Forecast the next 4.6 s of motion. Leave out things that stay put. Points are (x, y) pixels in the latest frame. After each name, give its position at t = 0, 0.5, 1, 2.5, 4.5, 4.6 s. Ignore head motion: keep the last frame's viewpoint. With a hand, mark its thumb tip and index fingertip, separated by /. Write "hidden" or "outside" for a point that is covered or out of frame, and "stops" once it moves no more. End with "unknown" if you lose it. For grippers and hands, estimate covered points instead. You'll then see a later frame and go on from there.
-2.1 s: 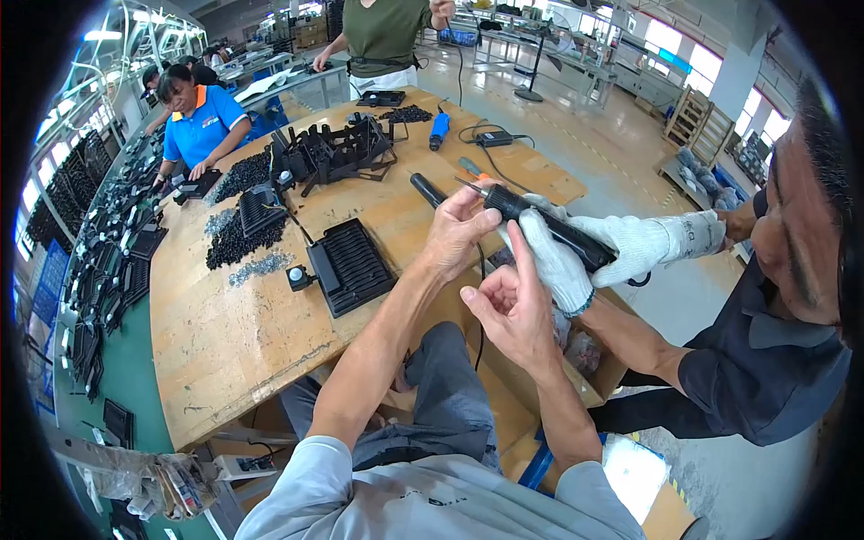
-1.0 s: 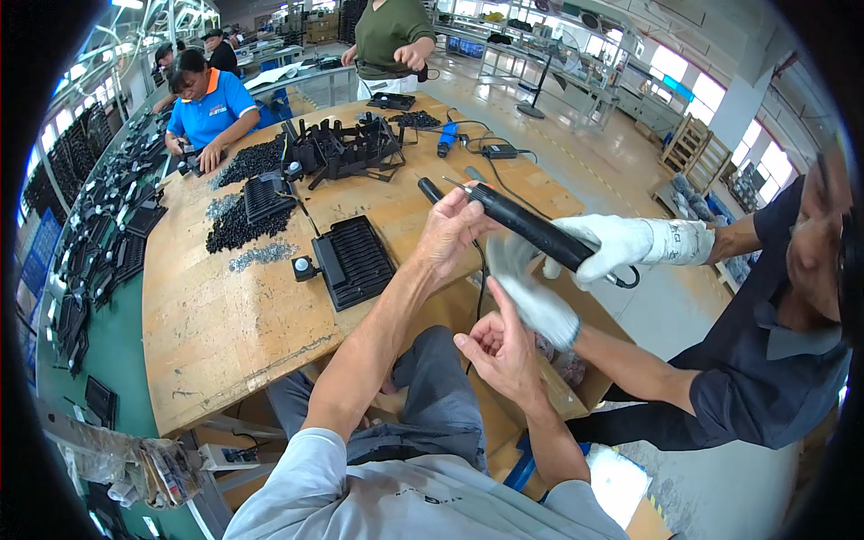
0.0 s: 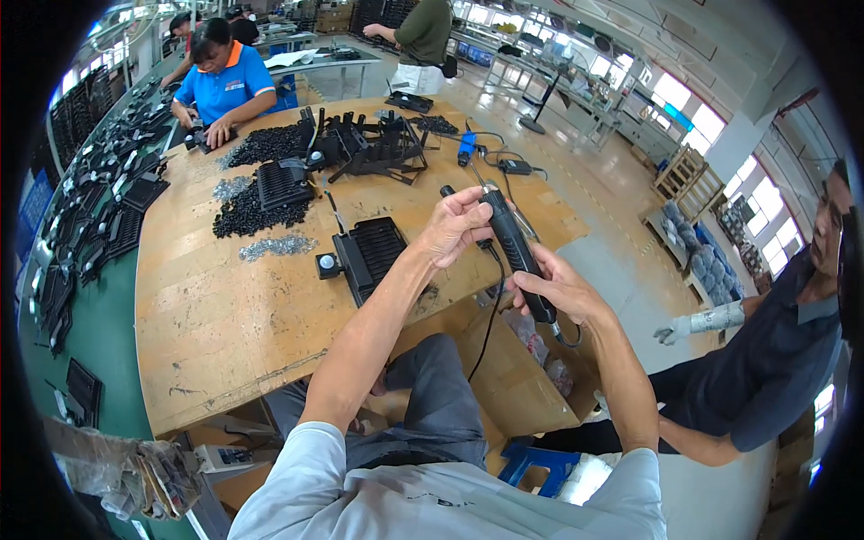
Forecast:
left hand: (488, 208)/(498, 192) (503, 205)/(516, 198) (506, 204)/(523, 196) (510, 204)/(528, 201) (508, 204)/(524, 210) (508, 204)/(525, 209)
right hand: (513, 274)/(510, 254) (523, 262)/(511, 264) (528, 254)/(511, 260) (524, 254)/(509, 261) (511, 263)/(510, 275) (510, 263)/(510, 275)

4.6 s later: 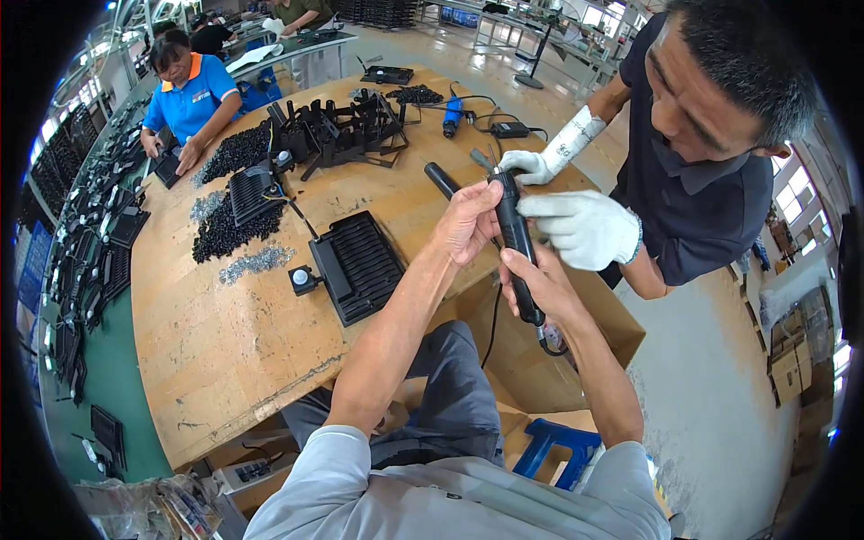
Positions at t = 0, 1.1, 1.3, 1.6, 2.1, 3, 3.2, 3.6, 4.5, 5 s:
black electric screwdriver with short bit: (517, 247) (513, 239) (506, 238) (477, 212) (433, 158) (430, 61) (425, 60) (431, 64) (431, 47) (408, 29)
left hand: (495, 182)/(517, 184) (490, 187)/(507, 181) (488, 187)/(503, 181) (466, 176)/(475, 164) (428, 191)/(430, 177) (439, 275)/(441, 268) (437, 273)/(438, 270) (429, 263)/(436, 264) (399, 238)/(417, 241) (399, 239)/(417, 242)
right hand: (504, 252)/(507, 264) (490, 240)/(495, 232) (482, 246)/(493, 231) (480, 251)/(493, 235) (464, 168)/(469, 178) (451, 86)/(460, 79) (445, 89)/(454, 83) (442, 98)/(452, 83) (446, 76)/(457, 64) (425, 56)/(439, 47)

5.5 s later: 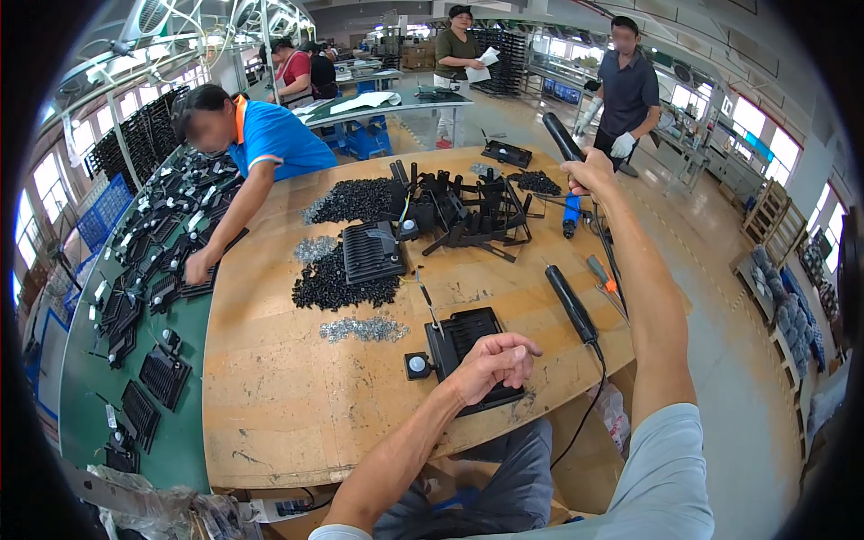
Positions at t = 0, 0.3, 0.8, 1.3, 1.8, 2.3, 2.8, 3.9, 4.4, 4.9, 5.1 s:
black electric screwdriver with short bit: (568, 147) (572, 161) (578, 172) (578, 187) (600, 212) (624, 244) (649, 281) stops
left hand: (521, 349)/(536, 351) (518, 349)/(532, 351) (516, 351)/(533, 353) (517, 352)/(533, 354) (516, 354)/(535, 359) (513, 359)/(534, 359) (502, 366)/(528, 367) (487, 362)/(510, 368) (482, 348)/(513, 349) (491, 350)/(527, 353) (499, 393)/(531, 387)
right hand: (563, 167)/(573, 162) (566, 178)/(577, 175) (564, 186)/(570, 187) (561, 201)/(567, 196) (640, 191)/(651, 167) (606, 314)/(607, 305) (596, 328)/(598, 324) (605, 337)/(609, 324) (657, 323)/(659, 318) (600, 473)/(600, 470) (605, 459)/(606, 453)

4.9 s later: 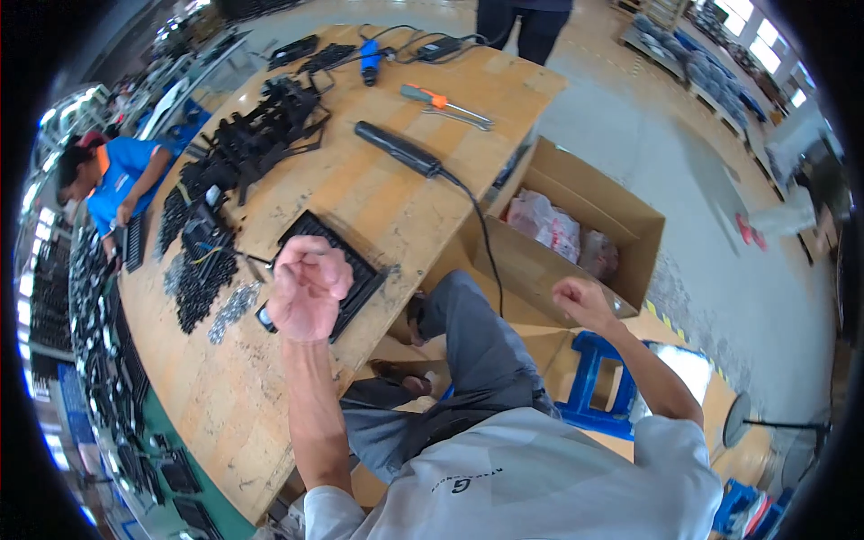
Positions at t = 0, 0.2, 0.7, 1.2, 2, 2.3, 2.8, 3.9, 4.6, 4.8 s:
black electric screwdriver with long bit: (398, 148) (398, 148) (398, 148) (396, 145) (411, 169) (410, 171) (418, 171) (415, 185) (427, 231) (443, 240)
left hand: (273, 274)/(321, 246) (290, 320)/(338, 284) (287, 391)/(319, 367) (274, 402)/(310, 378) (284, 393)/(321, 364) (280, 396)/(317, 366) (279, 390)/(315, 358) (269, 375)/(304, 342) (402, 219)/(397, 192) (416, 221)/(411, 189)
right hand: (557, 298)/(557, 294) (552, 282)/(551, 275) (446, 132)/(458, 100) (406, 164)/(422, 128) (424, 196)/(436, 166) (418, 193)/(432, 169) (429, 194)/(440, 177) (425, 234)/(437, 187) (442, 267)/(439, 231) (459, 267)/(444, 246)

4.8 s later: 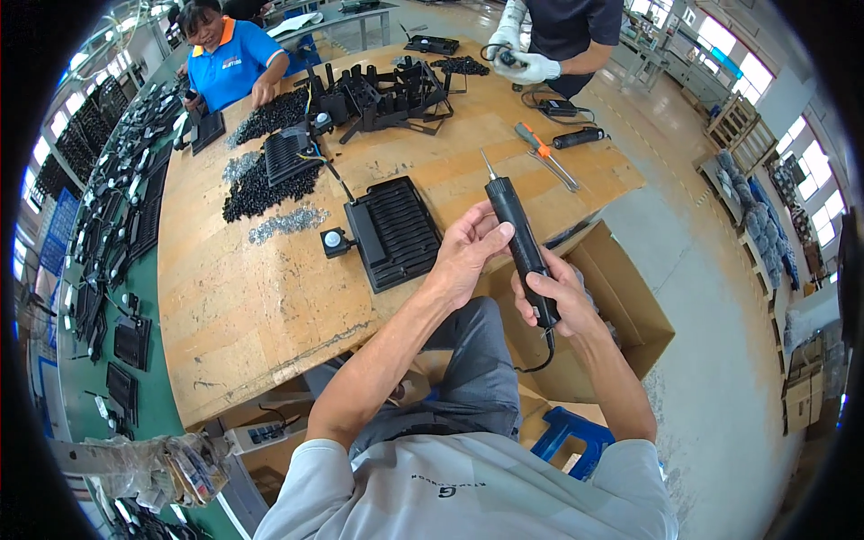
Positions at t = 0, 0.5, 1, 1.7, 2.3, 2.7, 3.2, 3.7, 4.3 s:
left hand: (506, 225)/(508, 202) (505, 228)/(516, 209) (522, 228)/(521, 211) (533, 226)/(513, 211) (532, 229)/(509, 214) (532, 227)/(510, 215) (534, 227)/(508, 216) (528, 227)/(508, 217) (506, 224)/(503, 211)
right hand: (526, 274)/(514, 257) (551, 271)/(509, 259) (555, 255)/(507, 265) (551, 248)/(508, 259) (546, 251)/(508, 259) (545, 248)/(506, 258) (544, 250)/(509, 259) (544, 250)/(504, 259) (532, 251)/(497, 249)

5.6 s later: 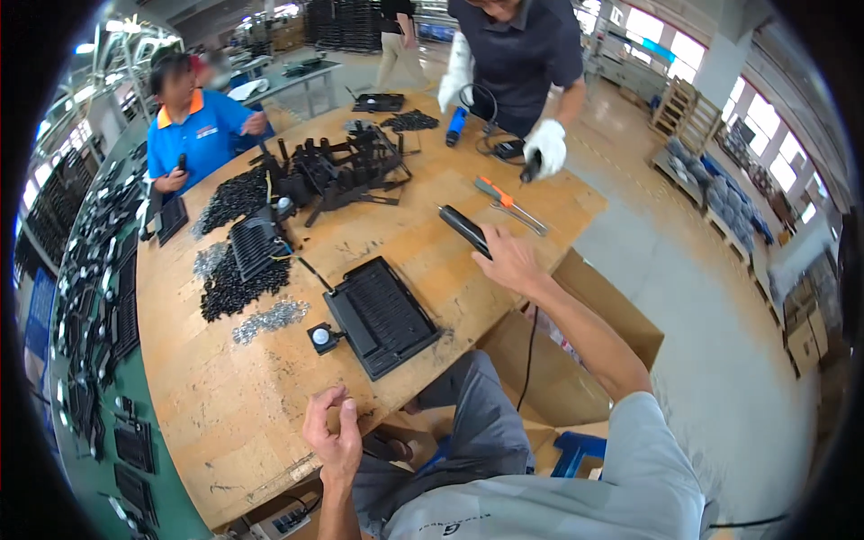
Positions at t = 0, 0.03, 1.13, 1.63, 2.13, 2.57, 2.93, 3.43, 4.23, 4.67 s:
black floodlight with motion sensor: (381, 317) (381, 317) (381, 317) (381, 317) (381, 317) (381, 319) (376, 325) (377, 326) (389, 324) (333, 366)
left hand: (347, 399)/(343, 389) (347, 399)/(343, 389) (352, 405)/(348, 397) (358, 395)/(353, 386) (315, 372)/(296, 345) (334, 361)/(323, 334) (332, 364)/(320, 337) (356, 361)/(339, 331) (359, 355)/(350, 325) (361, 446)/(308, 404)
right hand: (480, 255)/(492, 230) (477, 255)/(489, 229) (486, 260)/(495, 224) (475, 296)/(474, 265) (442, 319)/(442, 289) (429, 309)/(421, 289) (426, 312)/(419, 293) (422, 301)/(428, 301) (412, 303)/(405, 285) (380, 342)/(375, 302)

